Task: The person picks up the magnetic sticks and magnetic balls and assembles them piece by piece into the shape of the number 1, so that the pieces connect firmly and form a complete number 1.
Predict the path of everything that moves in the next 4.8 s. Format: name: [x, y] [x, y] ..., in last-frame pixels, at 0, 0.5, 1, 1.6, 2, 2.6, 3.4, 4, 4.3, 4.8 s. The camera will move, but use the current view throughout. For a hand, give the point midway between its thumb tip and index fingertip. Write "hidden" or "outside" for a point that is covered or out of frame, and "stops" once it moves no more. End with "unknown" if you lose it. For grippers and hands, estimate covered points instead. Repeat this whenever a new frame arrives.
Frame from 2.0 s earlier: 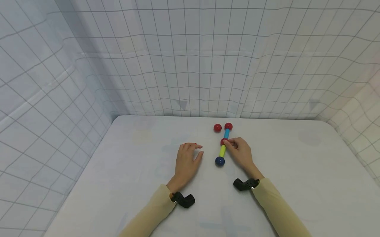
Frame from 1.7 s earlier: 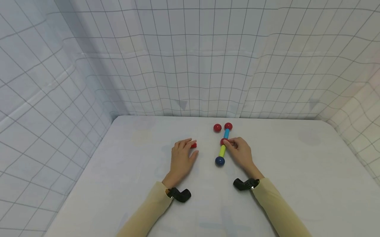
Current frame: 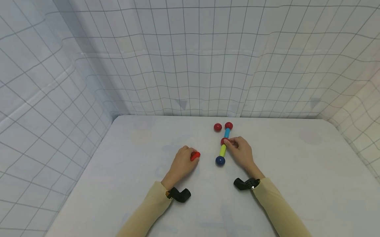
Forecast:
red magnetic stick: [195, 156] [199, 157] [206, 163] [210, 170] [212, 172] [214, 173] stops
left hand: [191, 156] [196, 158] [203, 163] [207, 168] [208, 169] [210, 170] stops

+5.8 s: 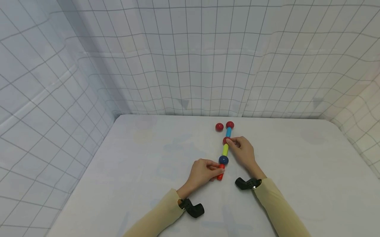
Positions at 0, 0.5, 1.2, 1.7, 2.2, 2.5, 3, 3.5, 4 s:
red magnetic ball: [220, 127] [220, 127] [220, 127] [220, 127] [219, 128] [217, 129] [213, 131] [209, 134] [208, 137]
left hand: [216, 169] [213, 167] [207, 146] [210, 126] [215, 126] [214, 128] [210, 130] [206, 133] [204, 135]

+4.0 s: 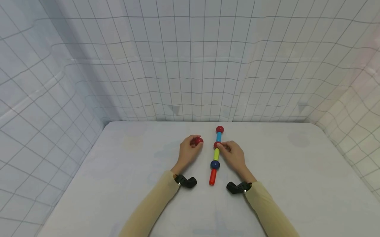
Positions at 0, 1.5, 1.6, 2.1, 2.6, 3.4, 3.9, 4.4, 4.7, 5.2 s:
red magnetic ball: [199, 142] [197, 154] [196, 156] [193, 155] [194, 155] [194, 156] [194, 156] [195, 156] [195, 158] [201, 167]
left hand: [195, 140] [192, 152] [192, 154] [189, 153] [189, 154] [190, 154] [190, 154] [189, 155] [190, 156] [197, 166]
right hand: [213, 145] [213, 145] [213, 145] [214, 148] [215, 159] [207, 174] [205, 175] [206, 175] stops

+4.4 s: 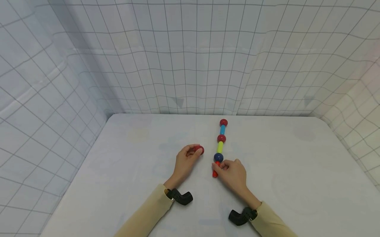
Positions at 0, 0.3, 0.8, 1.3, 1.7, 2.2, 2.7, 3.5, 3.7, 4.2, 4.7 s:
red magnetic ball: [200, 150] [200, 152] [206, 161] [207, 166] [209, 166] [210, 171] [211, 173] [212, 175] stops
left hand: [194, 148] [195, 150] [201, 159] [203, 165] [204, 166] [205, 170] [206, 173] [208, 176] stops

